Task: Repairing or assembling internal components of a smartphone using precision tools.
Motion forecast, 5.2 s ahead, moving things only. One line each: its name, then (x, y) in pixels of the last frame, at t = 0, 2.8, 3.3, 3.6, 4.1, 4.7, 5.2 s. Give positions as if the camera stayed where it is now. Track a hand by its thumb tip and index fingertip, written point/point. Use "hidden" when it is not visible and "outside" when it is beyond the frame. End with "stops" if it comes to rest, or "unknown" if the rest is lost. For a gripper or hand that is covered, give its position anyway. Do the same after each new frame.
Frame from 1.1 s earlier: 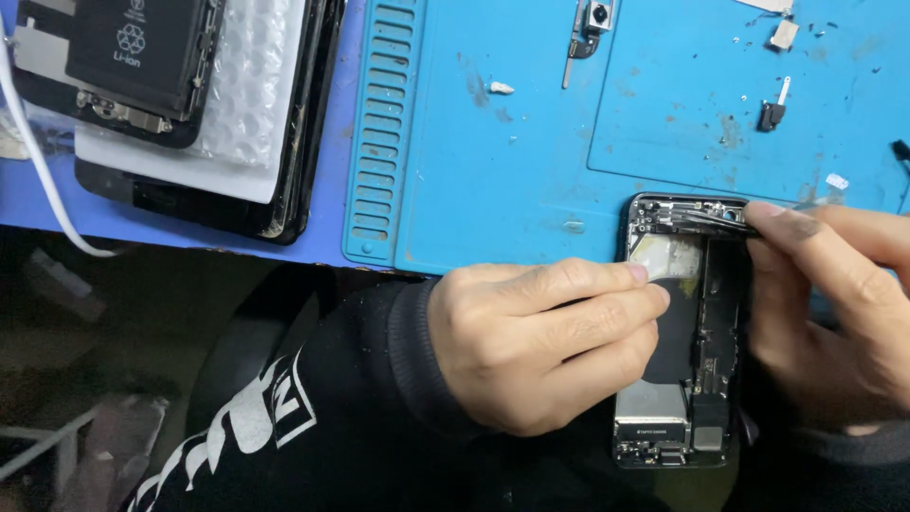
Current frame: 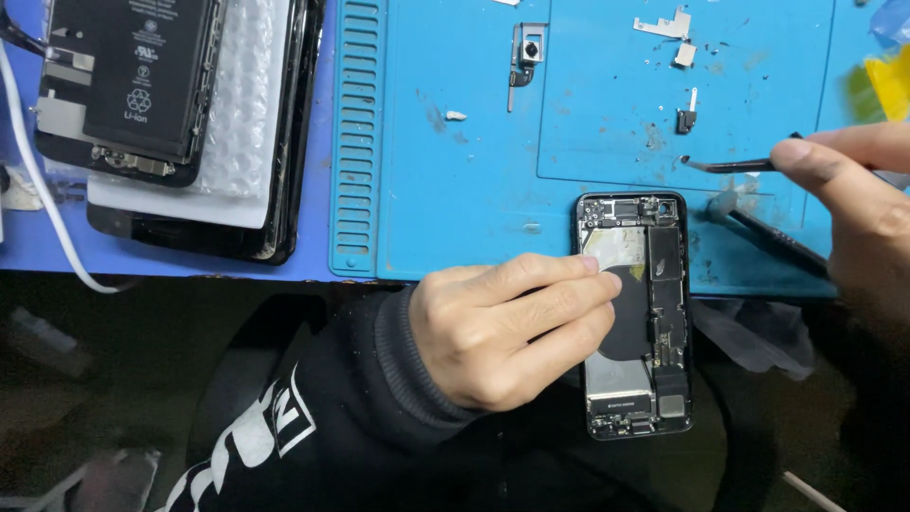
opened black smartphone chassis: (634, 314) (649, 297) (649, 293) (649, 294) (636, 291) stops
curved metal tweezers: (768, 165) hidden hidden hidden (726, 230) (703, 216) (678, 211)
tiny black phone part: (685, 158) (665, 144) stops
left hand: (574, 321)/(598, 310) (584, 301)/(609, 300) (588, 296)/(606, 298) (589, 296)/(610, 295) (581, 303)/(592, 305) (578, 307)/(585, 309) (577, 303)/(593, 302)

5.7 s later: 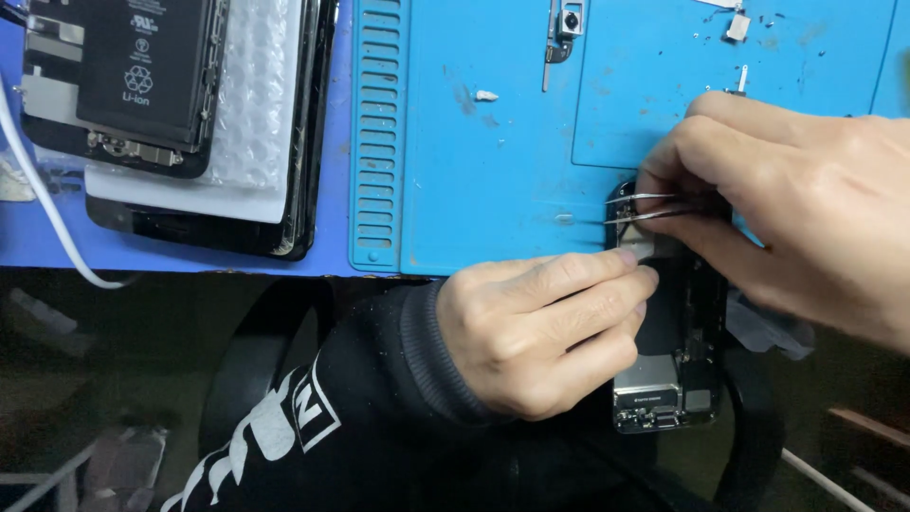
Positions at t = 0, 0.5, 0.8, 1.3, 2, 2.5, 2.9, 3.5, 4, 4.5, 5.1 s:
opened black smartphone chassis: (667, 304) (671, 308) (672, 312) (671, 315) (669, 311) (670, 311) (678, 312) (681, 312) (690, 317) (713, 306) (722, 305)
curved metal tweezers: (697, 205) (690, 198) (690, 200) (658, 203) (760, 248) (718, 309) (712, 342) (715, 344) (732, 335) (799, 288) (852, 269)
left hand: (604, 317)/(624, 309) (604, 323)/(628, 315) (602, 328)/(622, 320) (606, 322)/(621, 322) (605, 318)/(627, 316) (615, 325)/(617, 322) (608, 310)/(630, 314) (610, 317)/(640, 314) (623, 327)/(650, 305) (626, 301)/(665, 276) (637, 286)/(666, 262)
right hand: (662, 228)/(664, 194) (658, 230)/(670, 178) (657, 229)/(675, 177) (652, 236)/(685, 197) (678, 239)/(673, 204) (687, 286)/(658, 235) (725, 331)/(662, 264) (733, 329)/(655, 245) (749, 339)/(662, 236) (754, 259)/(673, 207) (738, 233)/(672, 217)

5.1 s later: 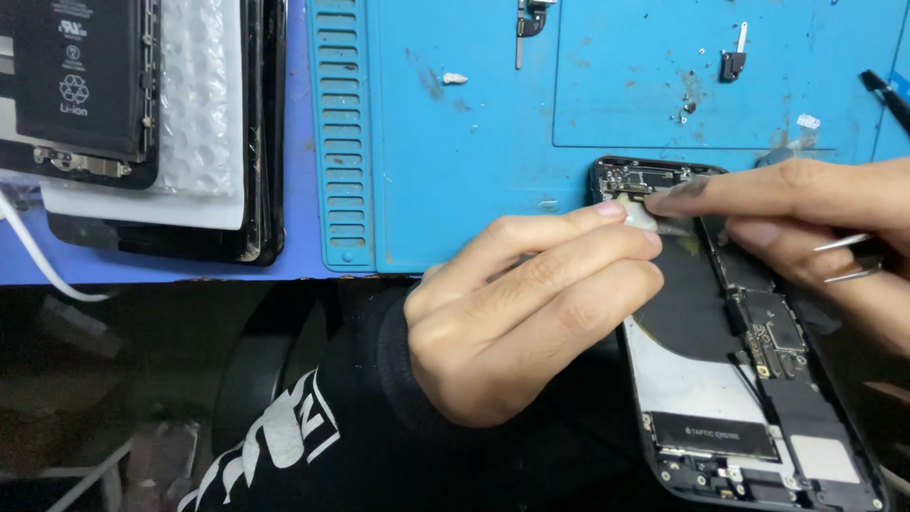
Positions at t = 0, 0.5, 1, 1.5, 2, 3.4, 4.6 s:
opened black smartphone chassis: (704, 310) (716, 316) (675, 320) (670, 320) (668, 315) (596, 318) (653, 321)
curved metal tweezers: (874, 255) (885, 275) (782, 311) (766, 342) (762, 344) (785, 345) (841, 381)
left hand: (611, 289)/(639, 262) (622, 314)/(647, 268) (586, 333)/(624, 303) (582, 328)/(610, 316) (578, 316)/(600, 314) (605, 313)/(552, 277) (600, 306)/(638, 265)
right hand: (743, 219)/(668, 205) (763, 237)/(698, 205) (756, 307)/(675, 224) (724, 314)/(665, 253) (720, 315)/(662, 260) (722, 313)/(740, 243) (760, 311)/(738, 264)

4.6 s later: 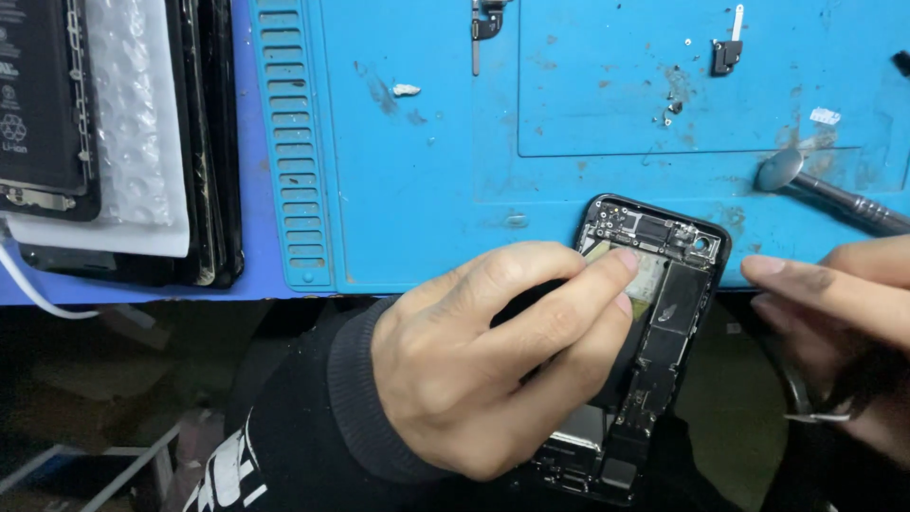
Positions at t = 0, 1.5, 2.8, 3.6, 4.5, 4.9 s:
curved metal tweezers: (857, 395) (760, 334) (870, 365) (781, 394) (775, 398) (865, 391)
left hand: (575, 325)/(616, 286) (597, 335)/(605, 307) (604, 337)/(617, 291) (599, 342)/(614, 295) stops
right hand: (775, 313)/(754, 262) (680, 270)/(698, 235) (772, 288)/(781, 258) (702, 319)/(693, 268) (702, 317)/(694, 263) (782, 304)/(794, 252)

